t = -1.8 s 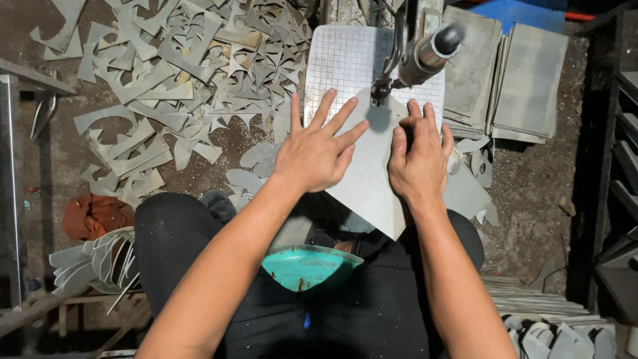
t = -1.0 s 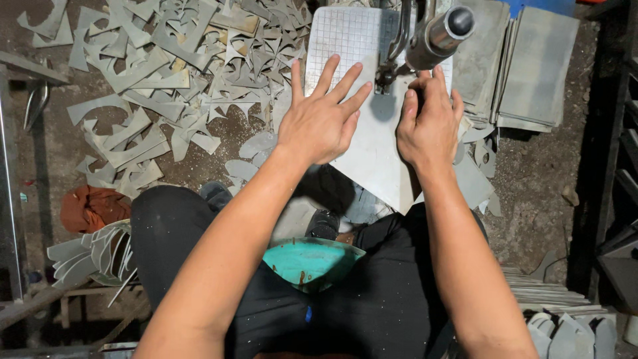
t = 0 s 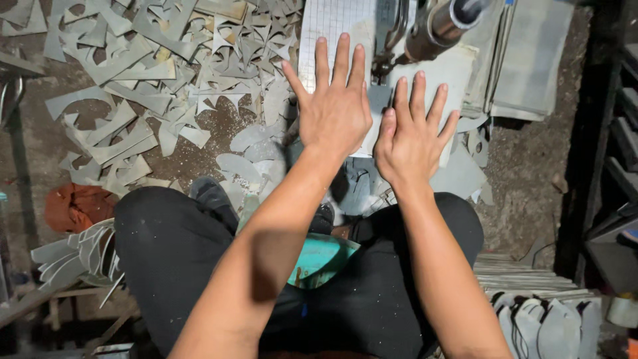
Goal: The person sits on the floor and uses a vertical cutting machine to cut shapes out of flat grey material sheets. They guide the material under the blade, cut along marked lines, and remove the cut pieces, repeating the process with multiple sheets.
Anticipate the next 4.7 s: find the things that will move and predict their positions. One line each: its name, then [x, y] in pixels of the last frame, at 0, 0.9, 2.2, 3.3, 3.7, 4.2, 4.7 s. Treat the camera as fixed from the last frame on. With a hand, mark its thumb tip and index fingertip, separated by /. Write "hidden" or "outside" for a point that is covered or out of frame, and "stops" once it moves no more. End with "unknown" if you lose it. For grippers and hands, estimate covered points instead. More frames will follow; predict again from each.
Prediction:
large grey sheet: [387, 98] [376, 78] [348, 63] [340, 41] [330, 42] [290, 41] [284, 66]
left hand: [361, 89]/[358, 48] [359, 63]/[357, 22] [353, 66]/[339, 10] [354, 100]/[347, 20] [357, 97]/[334, 19] [337, 121]/[320, 67] [352, 122]/[354, 79]
right hand: [391, 116]/[402, 82] [402, 76]/[407, 42] [408, 43]/[410, 31] unknown

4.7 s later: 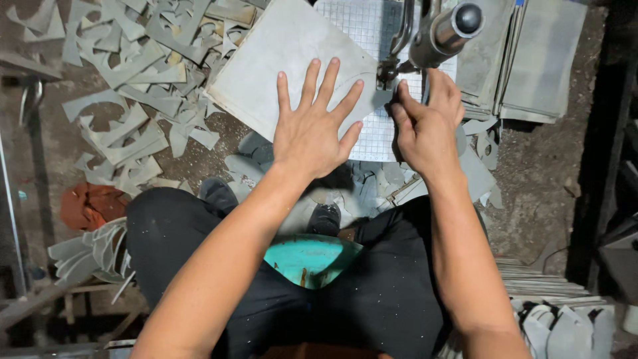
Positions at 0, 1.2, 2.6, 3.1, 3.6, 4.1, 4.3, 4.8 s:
large grey sheet: [291, 70] [297, 70] [346, 6] [343, 9] hidden hidden hidden hidden
grey sheet section with curved edge: hidden hidden [451, 71] [432, 71] [424, 95] [423, 90] [417, 88] [418, 85]
left hand: [358, 125]/[359, 83] [364, 102]/[362, 57] outside [385, 155]/[383, 121] [349, 141]/[353, 125] [357, 140]/[348, 129] [357, 139]/[346, 127] [364, 130]/[352, 122]
right hand: [396, 109]/[398, 87] [401, 84]/[401, 61] [444, 93]/[437, 70] [422, 69]/[416, 58] [389, 154]/[408, 113] [384, 141]/[404, 97] [383, 139]/[404, 96] [386, 133]/[407, 85]

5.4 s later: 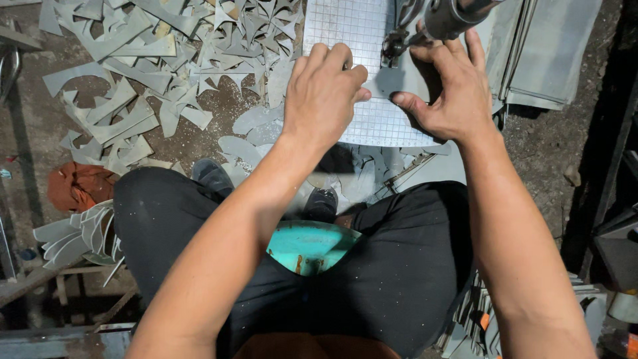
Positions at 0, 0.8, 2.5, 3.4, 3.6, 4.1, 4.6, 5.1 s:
grey sheet section with curved edge: [429, 52] [451, 53] [451, 87] [380, 138] [379, 140] [374, 137] [374, 133] [377, 124]
left hand: [369, 95]/[361, 81] [364, 55]/[350, 38] unknown
right hand: [390, 103]/[416, 53] [389, 96]/[426, 51] [399, 109]/[436, 73] [396, 136]/[403, 104] [393, 138]/[401, 106] [390, 131]/[398, 103] [392, 126]/[399, 96] [400, 114]/[403, 87]

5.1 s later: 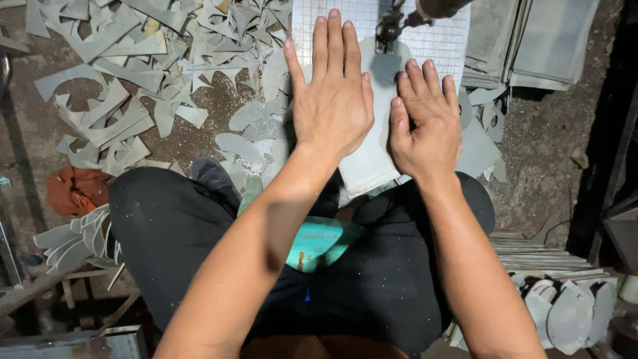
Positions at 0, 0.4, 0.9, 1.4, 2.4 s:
grey sheet section with curved edge: [375, 114] [376, 103] [379, 90] [382, 75] [372, 58]
left hand: [366, 76]/[346, 24] [367, 63]/[348, 9] [365, 44]/outside [366, 30]/outside unknown
right hand: [397, 102]/[400, 74] [401, 90]/[402, 62] [405, 72]/[404, 43] [408, 53]/[408, 28] [405, 64]/[435, 14]

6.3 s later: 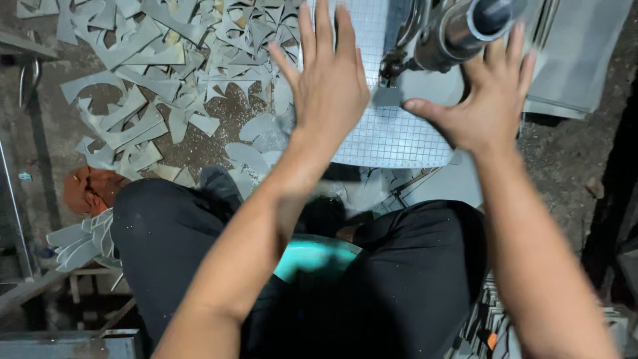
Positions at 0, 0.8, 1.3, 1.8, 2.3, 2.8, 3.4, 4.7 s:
grey sheet section with curved edge: [364, 50] [359, 47] [360, 38] [361, 30] [354, 18] [354, 20] [354, 28] [362, 61]
grey sheet section with square corner: [464, 60] [458, 105] [460, 96] [466, 86] [488, 59] [501, 20] hidden hidden
small grey cut-out shape: hidden hidden hidden hidden [423, 96] [380, 129] hidden hidden
left hand: [353, 51]/[341, 3] [369, 39]/[370, 31] unknown
right hand: [402, 110]/[451, 36] [398, 99]/[462, 69] [406, 83]/[468, 49] [407, 73]/[465, 39] [451, 81]/[458, 68] [382, 152]/[399, 109] [381, 145]/[390, 121] [401, 134]/[420, 126]

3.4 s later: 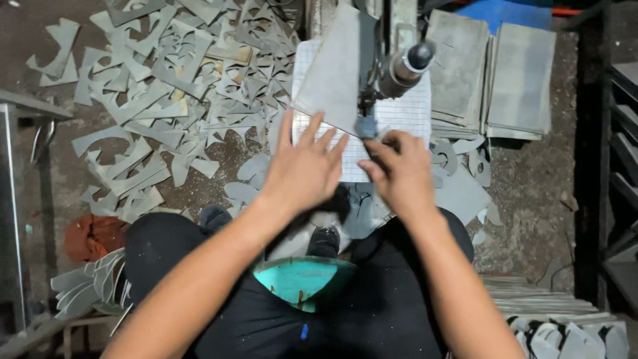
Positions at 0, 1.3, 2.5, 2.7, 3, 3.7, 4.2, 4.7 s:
grey sheet section with curved edge: [334, 75] [343, 100] [345, 83] [344, 82] [327, 84] [318, 94] [324, 89] [309, 83]
left hand: [334, 163]/[340, 128] [348, 158]/[340, 92] [355, 135]/[344, 67] [355, 134]/[337, 68] [351, 138]/[330, 77] [335, 146]/[330, 94] [334, 135]/[329, 83] [335, 133]/[323, 86]
right hand: [365, 165]/[370, 144] [382, 156]/[397, 148] [386, 130]/[405, 123] [384, 123]/[403, 115] [387, 113]/[404, 99] [410, 84]/[415, 76] [393, 78]/[405, 72] [422, 68]/[422, 57]

